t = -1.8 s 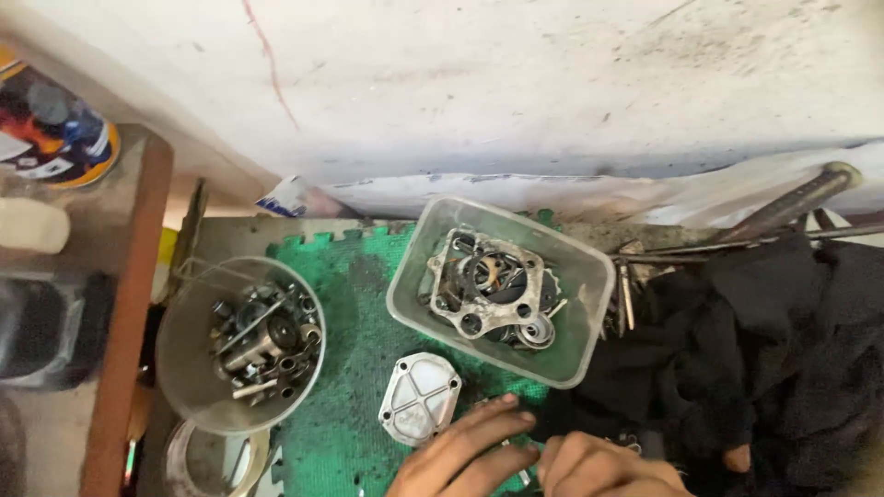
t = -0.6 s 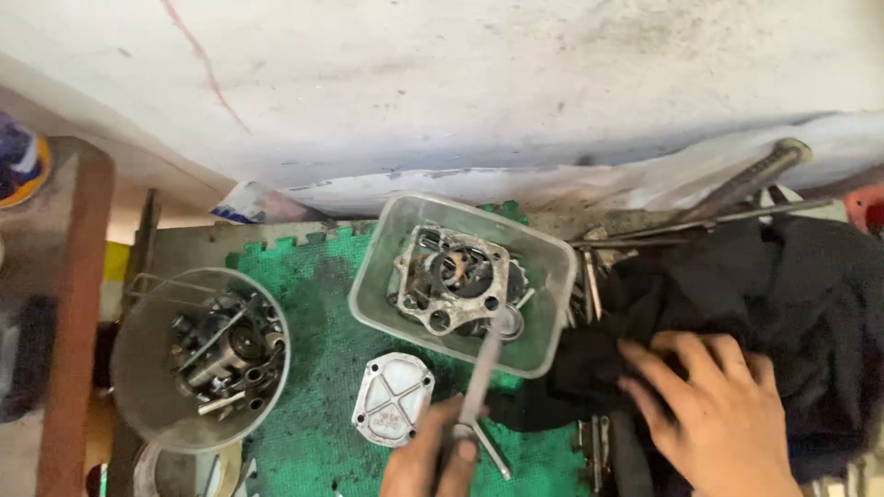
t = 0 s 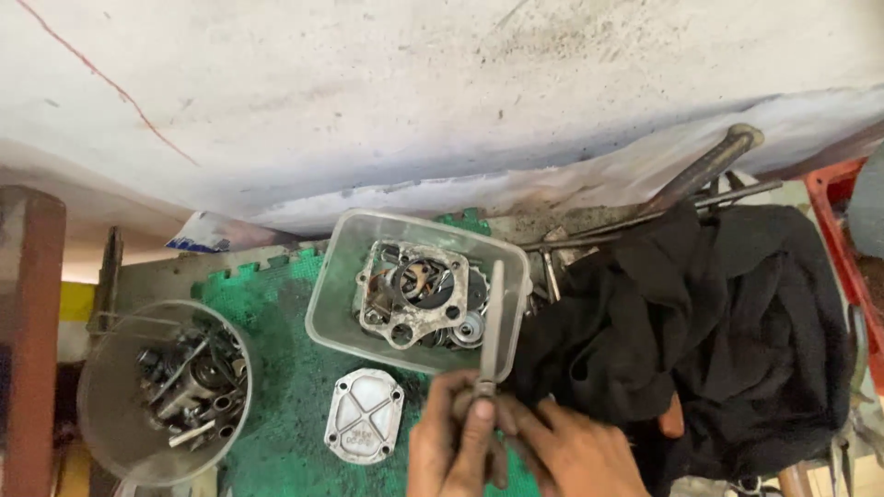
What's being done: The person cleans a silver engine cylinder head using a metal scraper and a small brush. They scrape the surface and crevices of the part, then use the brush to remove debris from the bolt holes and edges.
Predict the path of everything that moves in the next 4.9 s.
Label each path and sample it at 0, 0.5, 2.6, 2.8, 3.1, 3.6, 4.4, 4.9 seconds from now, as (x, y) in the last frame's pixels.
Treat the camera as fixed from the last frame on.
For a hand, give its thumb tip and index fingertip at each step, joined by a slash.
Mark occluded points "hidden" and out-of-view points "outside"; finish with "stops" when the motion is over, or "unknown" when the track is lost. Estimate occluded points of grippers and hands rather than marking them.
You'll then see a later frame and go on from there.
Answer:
silver cylinder head cover: (365, 417) (365, 417) (365, 417) (365, 417) (365, 417) (377, 421) (382, 415) (383, 411)
small flat-tipped metal scraper: (454, 444) (454, 444) (454, 444) (454, 444) (454, 444) (445, 448) (390, 405) (397, 405)
long thin metal blade: (492, 335) (593, 373) (527, 481) hidden hidden hidden hidden hidden
black cloth: (684, 338) (703, 349) (665, 339) stops
left hand: (485, 405)/(486, 376) (536, 460)/(542, 426) unknown
right hand: (538, 458)/(521, 403) (563, 426)/(584, 383) (511, 485)/(496, 469) (510, 486)/(495, 473) (465, 466)/(460, 426) (471, 447)/(455, 414) (441, 422)/(431, 405) (439, 423)/(433, 409)

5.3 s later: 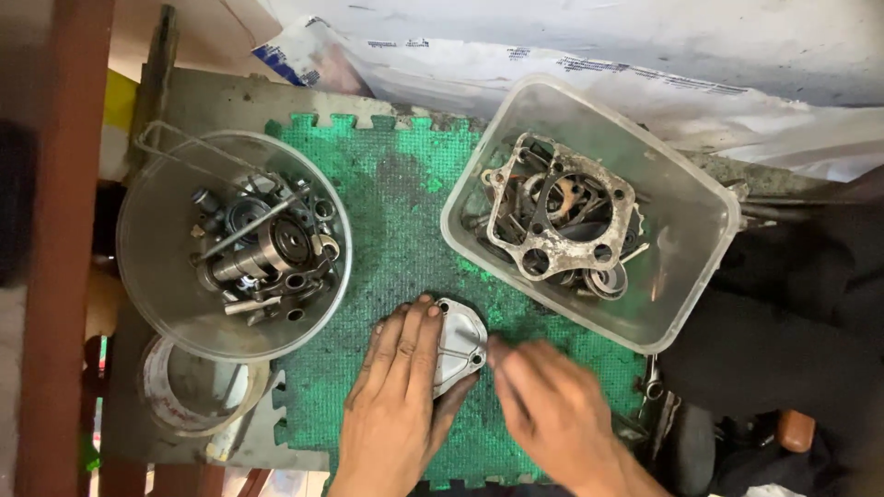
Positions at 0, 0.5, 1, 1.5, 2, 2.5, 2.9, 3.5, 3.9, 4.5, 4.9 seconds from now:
silver cylinder head cover: (454, 344) (454, 343) (451, 336) (455, 353) (461, 357) (459, 357) (460, 355) (460, 356) (460, 358) (458, 370) (460, 358)
left hand: (469, 382)/(429, 311) (468, 379)/(426, 309) (468, 375)/(422, 305) (494, 407)/(433, 320) (478, 411)/(443, 313) (474, 407)/(439, 312) (477, 406)/(439, 310) (475, 406)/(442, 310) (470, 411)/(444, 312) (496, 409)/(434, 314) (467, 401)/(453, 307)
right hand: (499, 373)/(497, 356) (501, 377)/(501, 365) (501, 374)/(498, 361) (513, 347)/(515, 336) (504, 358)/(503, 346) (504, 365)/(504, 353) (508, 386)/(511, 378) (497, 370)/(505, 366) (501, 358)/(510, 351) (522, 352)/(524, 340) (500, 366)/(505, 354)

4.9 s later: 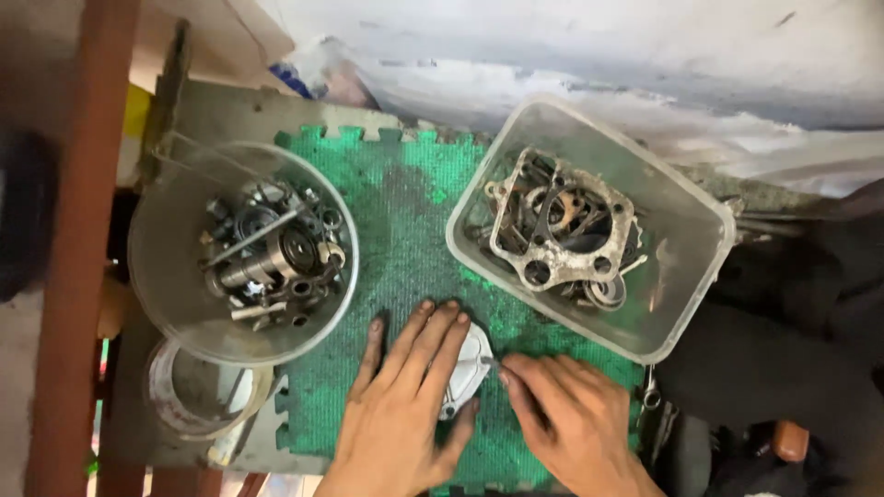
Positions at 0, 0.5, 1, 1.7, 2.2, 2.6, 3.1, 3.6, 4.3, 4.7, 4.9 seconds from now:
silver cylinder head cover: (464, 367) (467, 363) (469, 362) (468, 366) (466, 365) (468, 373) (467, 371) (469, 365) (467, 380) (460, 428) (469, 458)
small flat-tipped metal scraper: (497, 364) (503, 369) (502, 369) (503, 363) (496, 370) (495, 379) (490, 370) (483, 385) (539, 359) (548, 410) (551, 422)
left hand: (472, 410)/(459, 316) (472, 399)/(457, 318) (477, 394)/(453, 315) (472, 400)/(458, 316) (465, 405)/(470, 317) (468, 404)/(472, 323) (470, 403)/(469, 320) (471, 398)/(469, 316) (476, 421)/(455, 339) (394, 439)/(404, 390) (429, 487)/(398, 390)
right hand: (505, 375)/(510, 363) (511, 374)/(516, 365) (509, 377)/(515, 369) (509, 373)/(516, 363) (500, 383)/(506, 372) (495, 389)/(500, 379) (498, 392)/(498, 380) (501, 389)/(501, 382) (539, 362)/(546, 357) (534, 421)/(541, 389) (524, 439)/(535, 399)

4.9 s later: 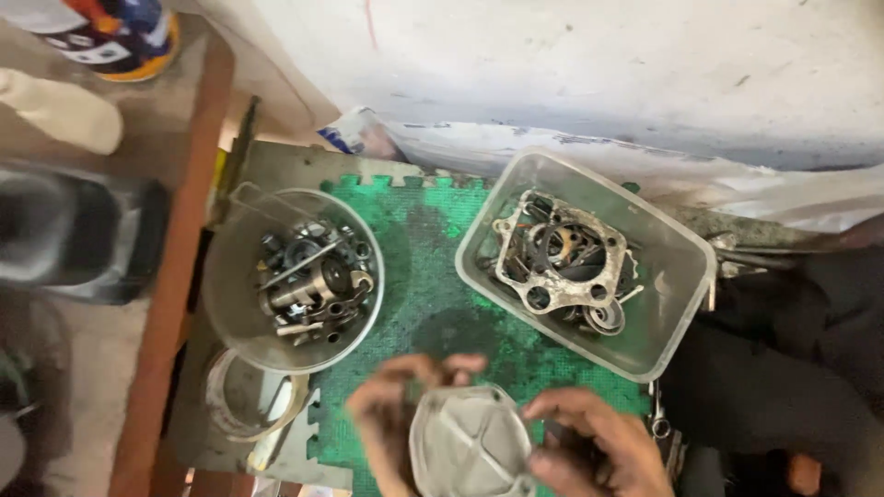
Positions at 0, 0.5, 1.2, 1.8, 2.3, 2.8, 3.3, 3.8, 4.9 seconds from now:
silver cylinder head cover: (470, 445) (454, 418) (447, 408) (435, 397) (431, 404) (439, 410) (452, 415) (456, 418) (449, 414)
small flat-tipped metal scraper: (555, 435) (517, 384) (505, 409) (484, 436) (477, 455) (500, 430) (511, 411) (516, 416) (520, 428)
left hand: (435, 467)/(411, 385) (404, 389)/(483, 345) (394, 374)/(463, 332) (371, 392)/(423, 321) (369, 411)/(413, 333) (387, 385)/(449, 333) (411, 374)/(479, 345) (420, 376)/(489, 353) (410, 366)/(480, 348)
right hand: (530, 450)/(539, 413) (530, 392)/(535, 377) (510, 424)/(513, 422) (498, 431)/(505, 429) (494, 443)/(498, 438) (504, 438)/(512, 434) (508, 436)/(516, 434) (521, 434)/(531, 432) (516, 436)/(530, 437)

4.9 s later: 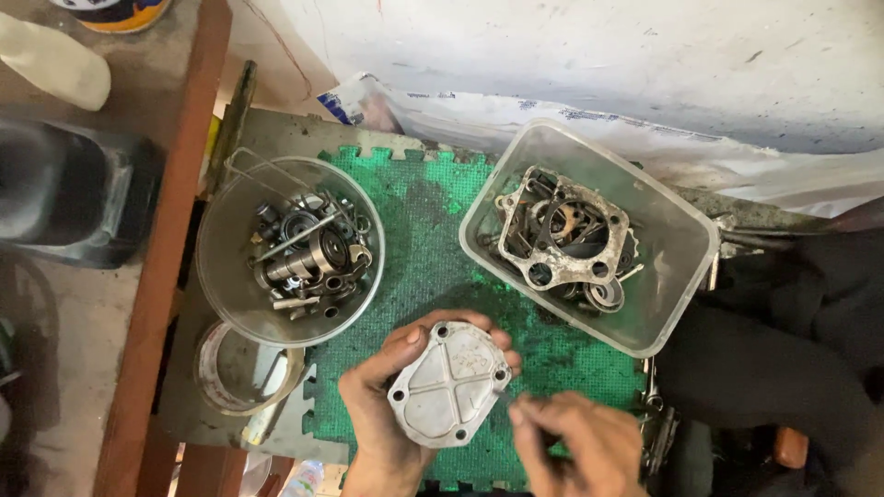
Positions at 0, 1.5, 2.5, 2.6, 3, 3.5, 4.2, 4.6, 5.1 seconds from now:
silver cylinder head cover: (449, 384) (450, 404) (453, 410) (453, 402) (476, 431) (444, 393) (472, 391) (457, 393) (447, 388)
small flat-tipped metal scraper: (517, 402) (516, 392) (529, 395) (548, 402) (579, 417) (526, 406) (480, 426) (487, 414) (493, 403)
left hand: (411, 336)/(481, 321) (416, 358)/(490, 344) (416, 357)/(484, 347) (414, 357)/(484, 348) (409, 350)/(467, 353) (314, 399)/(448, 339) (403, 378)/(499, 350) (396, 389)/(489, 357) (367, 381)/(469, 351)
right hand: (512, 409)/(526, 410) (521, 403)/(531, 401) (535, 396)/(548, 391) (531, 400)/(544, 383) (549, 413)/(554, 404) (506, 425)/(518, 402) (491, 428)/(495, 414) (503, 430)/(504, 411) unknown

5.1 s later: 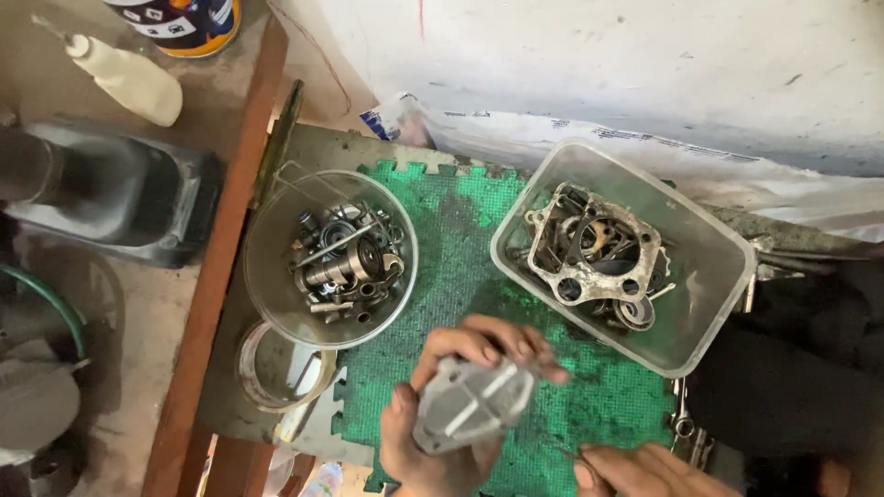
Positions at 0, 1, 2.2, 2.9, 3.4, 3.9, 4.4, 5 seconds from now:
silver cylinder head cover: (474, 402) (479, 383) (466, 391) (469, 386) stops
small flat-tipped metal scraper: (517, 419) (530, 395) (536, 429) (534, 405) (519, 416) (528, 408) (520, 417) (526, 403)
left hand: (399, 391)/(496, 366) (422, 337)/(502, 321) (412, 325)/(488, 324) (401, 332)/(480, 313) (395, 339)/(472, 313) (400, 332)/(476, 306) (392, 349)/(463, 310) (391, 362)/(458, 316)

